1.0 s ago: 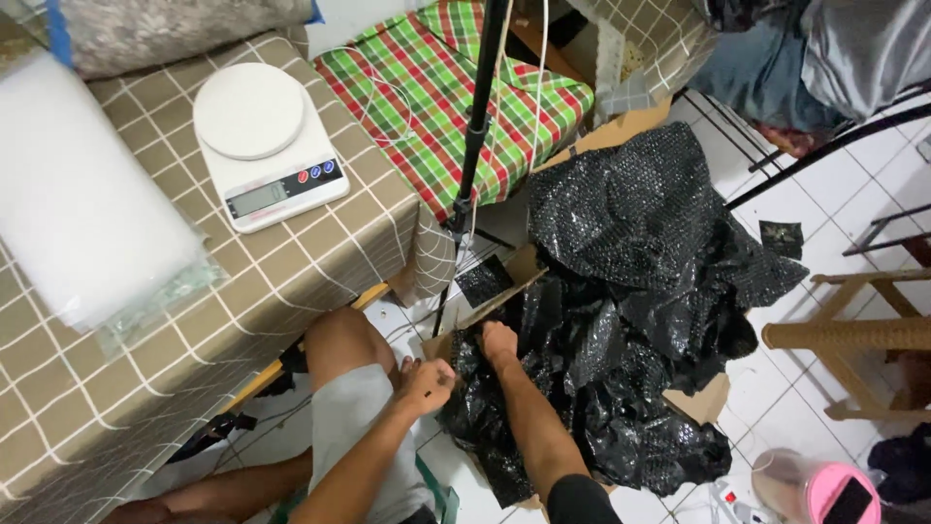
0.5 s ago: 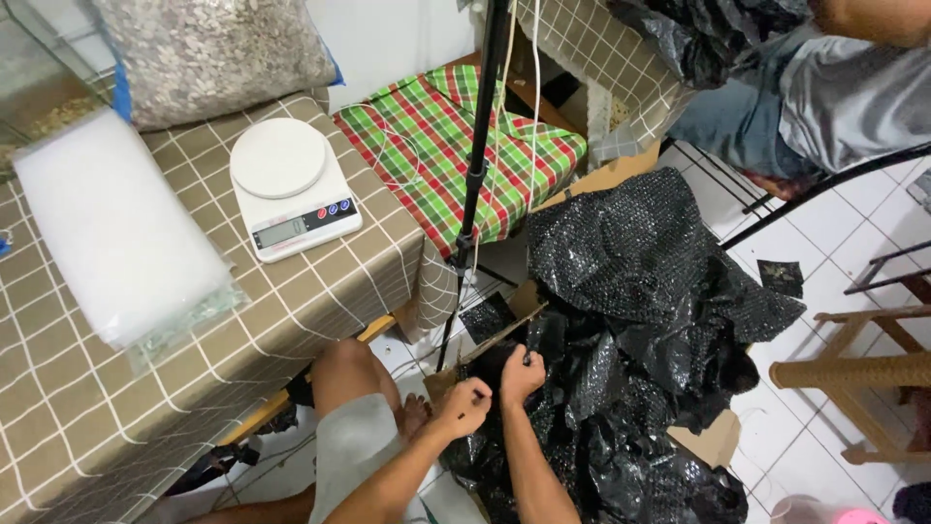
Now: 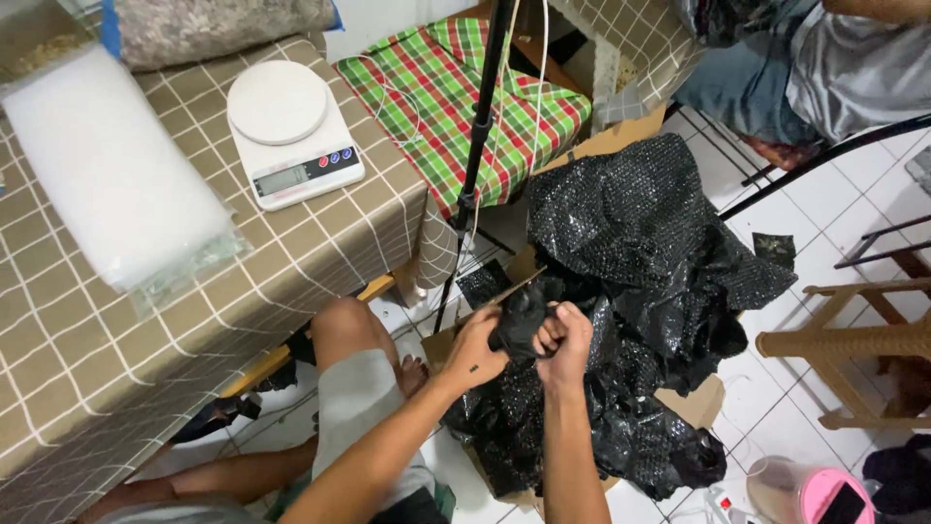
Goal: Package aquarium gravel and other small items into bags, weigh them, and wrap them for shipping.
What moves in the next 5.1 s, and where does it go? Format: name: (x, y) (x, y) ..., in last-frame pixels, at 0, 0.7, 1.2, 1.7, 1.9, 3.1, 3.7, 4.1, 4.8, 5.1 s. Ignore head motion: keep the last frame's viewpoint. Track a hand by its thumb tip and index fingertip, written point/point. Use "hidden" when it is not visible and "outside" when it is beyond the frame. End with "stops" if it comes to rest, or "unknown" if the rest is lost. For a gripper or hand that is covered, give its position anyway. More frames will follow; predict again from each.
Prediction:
black plastic bag: (524, 319) (143, 397) outside outside outside outside outside outside outside outside
left hand: (512, 349)/(512, 332) (37, 408)/(29, 445) outside outside outside outside outside outside outside outside
right hand: (558, 302)/(560, 325) (233, 370)/(217, 354) outside outside outside outside outside outside outside outside

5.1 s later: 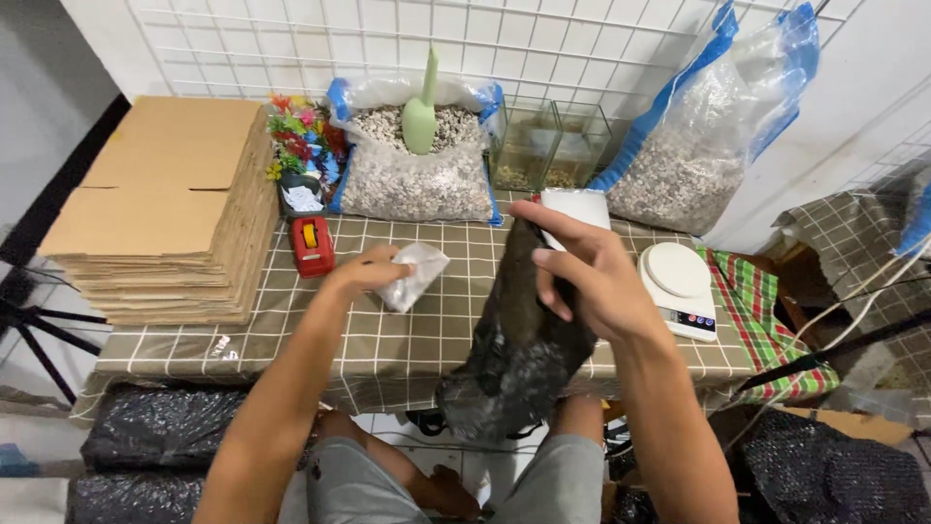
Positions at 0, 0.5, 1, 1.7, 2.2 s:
black plastic bag: (516, 346) (453, 307) (497, 321) (506, 282) (460, 282)
small clear packet of gravel: (412, 275) (451, 214) (490, 322) hidden hidden
left hand: (417, 275)/(409, 273) (451, 208)/(444, 185) (485, 312)/(484, 314) (491, 274)/(454, 286) (440, 252)/(426, 176)
right hand: (538, 259)/(522, 211) (515, 268)/(487, 193) (560, 341)/(540, 266) (570, 246)/(560, 201) (537, 236)/(559, 177)

